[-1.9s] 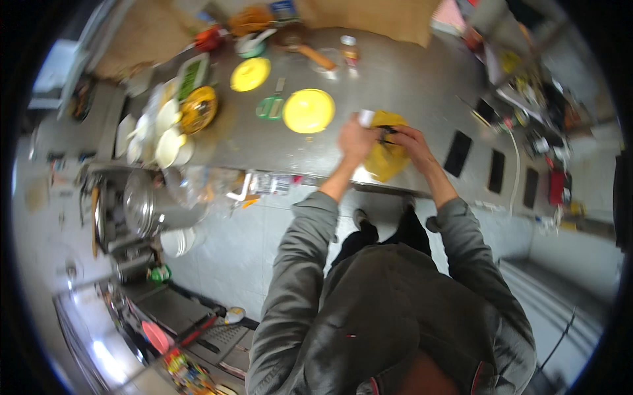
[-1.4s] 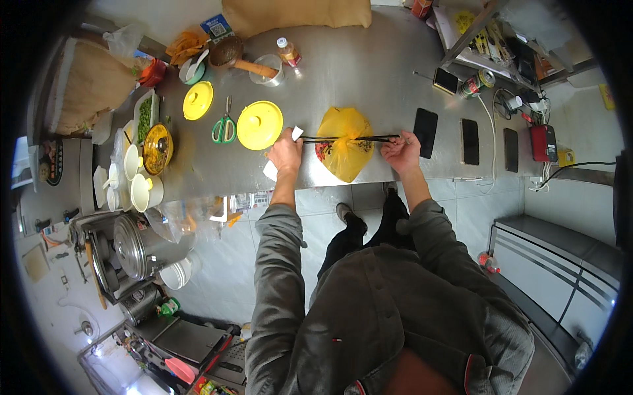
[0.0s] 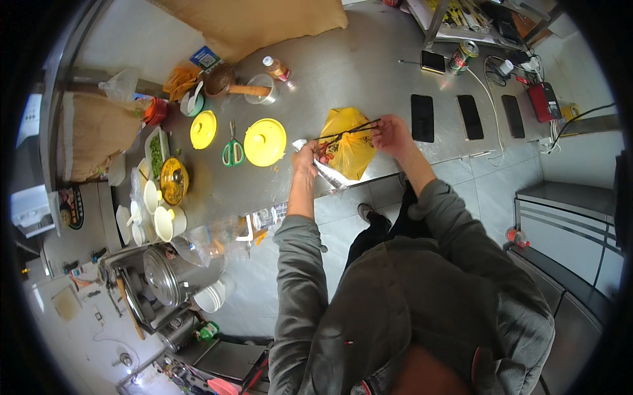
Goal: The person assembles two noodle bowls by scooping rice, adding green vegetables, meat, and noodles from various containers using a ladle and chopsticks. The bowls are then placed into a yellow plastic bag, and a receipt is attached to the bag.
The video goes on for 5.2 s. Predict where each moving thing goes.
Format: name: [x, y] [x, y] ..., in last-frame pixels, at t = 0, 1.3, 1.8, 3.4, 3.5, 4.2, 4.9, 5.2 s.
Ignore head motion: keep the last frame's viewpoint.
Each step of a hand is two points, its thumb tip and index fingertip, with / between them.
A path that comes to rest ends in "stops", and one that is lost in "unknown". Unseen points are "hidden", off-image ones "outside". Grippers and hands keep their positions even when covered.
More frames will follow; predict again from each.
white paper receipt: [325, 170] [476, 160] [462, 181] [341, 160] [342, 160] [341, 154] [341, 151] [337, 155]
left hand: [317, 141]/[315, 145] [474, 162]/[472, 154] [471, 181]/[467, 176] [331, 120]/[331, 122] [332, 119]/[330, 121] [339, 108]/[331, 119] stops
right hand: [383, 116]/[382, 122] [466, 164]/[465, 164] [475, 182]/[475, 171] [341, 122]/[342, 123] [341, 122]/[342, 123] [344, 124]/[344, 122] [351, 126]/[352, 122] [345, 140]/[339, 129]

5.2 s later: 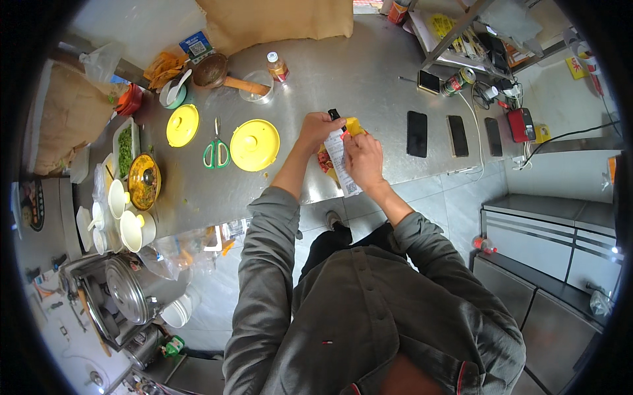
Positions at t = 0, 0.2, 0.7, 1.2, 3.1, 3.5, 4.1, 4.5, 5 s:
yellow plastic bag with black drawstrings: [342, 153] [342, 152] [363, 144] [370, 18] hidden hidden hidden hidden hidden
white paper receipt: [340, 164] [342, 163] [357, 57] outside hidden hidden hidden hidden hidden
white disposable bowl: [100, 240] [100, 240] [100, 240] [100, 240] [100, 240] [100, 240] [111, 226] [114, 230] [143, 241]
left hand: [345, 120]/[339, 128] [348, 126]/[340, 129] [361, 123]/[373, 111] [335, 94]/[331, 92] outside [132, 367]/[130, 366] [144, 336]/[144, 334] [119, 308]/[120, 305] [99, 247]/[107, 243]
right hand: [350, 149]/[346, 137] [361, 153]/[356, 133] [366, 137]/[367, 132] [370, 3]/[374, 9] [232, 269]/[229, 265] [161, 272]/[163, 269] [108, 238]/[112, 243] [109, 242]/[114, 242] [102, 248]/[107, 243]

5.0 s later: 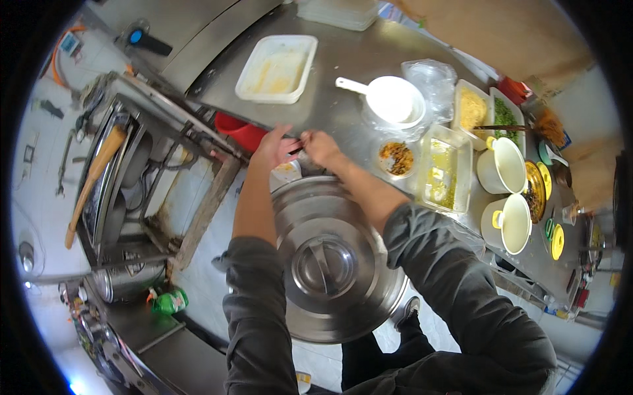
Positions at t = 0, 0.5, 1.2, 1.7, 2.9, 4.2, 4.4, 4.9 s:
white disposable bowl: [285, 174] [267, 209] [267, 209] [276, 205] [348, 353] [534, 259] [535, 252] [541, 243]
metal ladle: [526, 207] [526, 207] [526, 207] [526, 207] [526, 207] [544, 220] [542, 212] [536, 207]
left hand: [281, 121]/[292, 132] [215, 325]/[220, 322] [236, 361]/[239, 357] [217, 327]/[223, 329] [318, 360]/[318, 342] [531, 245]/[512, 230] [531, 235]/[513, 220] [533, 226]/[515, 216]
right hand: [301, 133]/[308, 135] [417, 248]/[416, 232] [250, 295]/[252, 290] [282, 213]/[286, 212] [356, 377]/[350, 375] [555, 233]/[554, 226] [552, 226]/[552, 218] [554, 214]/[548, 213]

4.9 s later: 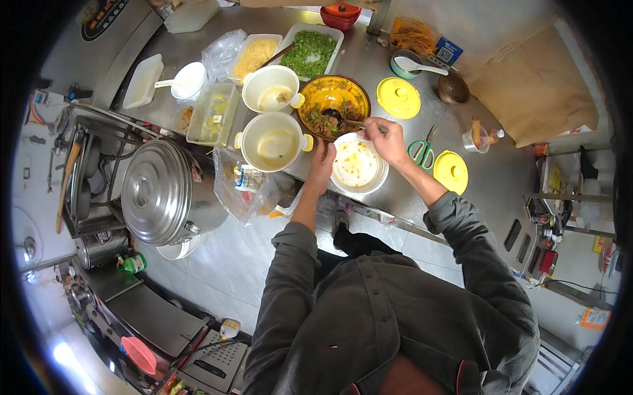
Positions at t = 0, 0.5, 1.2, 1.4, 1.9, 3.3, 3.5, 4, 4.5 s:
white disposable bowl: [358, 164] [348, 166] [341, 168] [339, 170] [333, 165] [335, 164] stops
metal ladle: [354, 123] [371, 120] [358, 114] [341, 119] [348, 128] [353, 122] [357, 129] [362, 129] [363, 139]
left hand: [333, 143]/[322, 138] [313, 160]/[322, 159] [307, 162]/[316, 164] [305, 163]/[314, 165] [303, 158]/[312, 159] stops
right hand: [370, 125]/[364, 126] [393, 120]/[386, 122] [375, 136]/[372, 126] [360, 133]/[355, 124] [366, 129]/[363, 126] [367, 139]/[364, 128] [367, 137]/[364, 129] [377, 135]/[373, 129] [383, 156]/[379, 147]

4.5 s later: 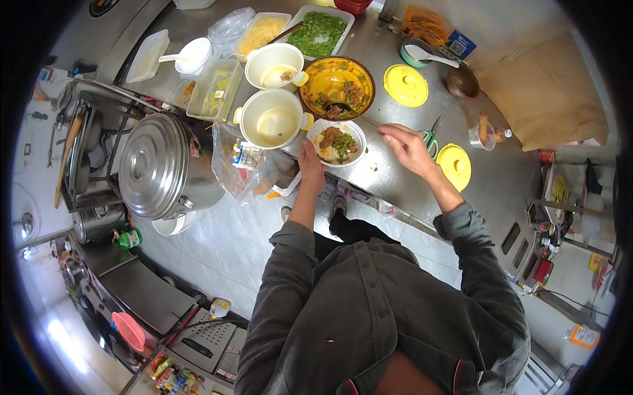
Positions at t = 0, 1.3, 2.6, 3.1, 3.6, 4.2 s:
white disposable bowl: [336, 142] [348, 148] [351, 165] [335, 168] [227, 166] [216, 133]
metal ladle: [364, 119] [371, 166] [371, 174] [370, 191] [229, 102] [183, 96]
left hand: [305, 139]/[315, 138] [319, 146]/[330, 143] [315, 146]/[330, 151] [290, 165]/[308, 160] [194, 189]/[212, 172] [189, 137]/[202, 130]
right hand: [385, 140]/[381, 131] [380, 201]/[382, 190] [400, 210]/[390, 198] [404, 229]/[399, 222] [274, 100]/[266, 95] [188, 102]/[187, 97]

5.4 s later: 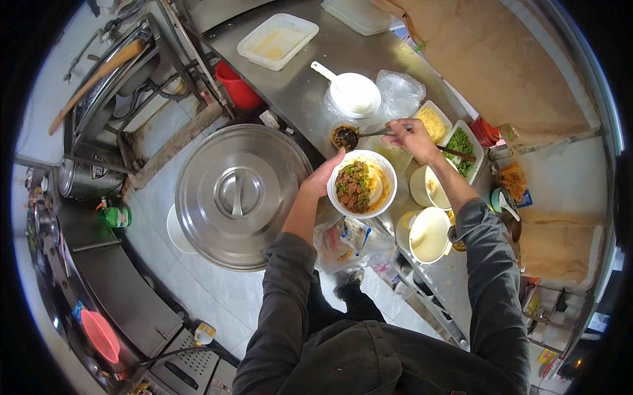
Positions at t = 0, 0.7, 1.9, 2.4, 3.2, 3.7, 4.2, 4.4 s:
white disposable bowl: [362, 184] [360, 190] [381, 202] [411, 235] [448, 276] [458, 282] stops
metal ladle: [372, 134] [383, 140] [414, 233] [446, 289] [470, 331] [480, 310] [479, 309] [469, 322]
left hand: [343, 148]/[361, 159] [339, 154]/[357, 165] [346, 177]/[358, 180] [394, 205]/[398, 214] [443, 258]/[443, 257] [455, 265]/[452, 262] [454, 262]/[451, 259] [453, 257]/[450, 256]
right hand: [391, 124]/[386, 130] [415, 135]/[405, 139] [429, 279]/[432, 263] [444, 333]/[451, 322] [461, 358]/[468, 352] [464, 339]/[474, 331] [456, 340]/[467, 332] [455, 349]/[464, 342]

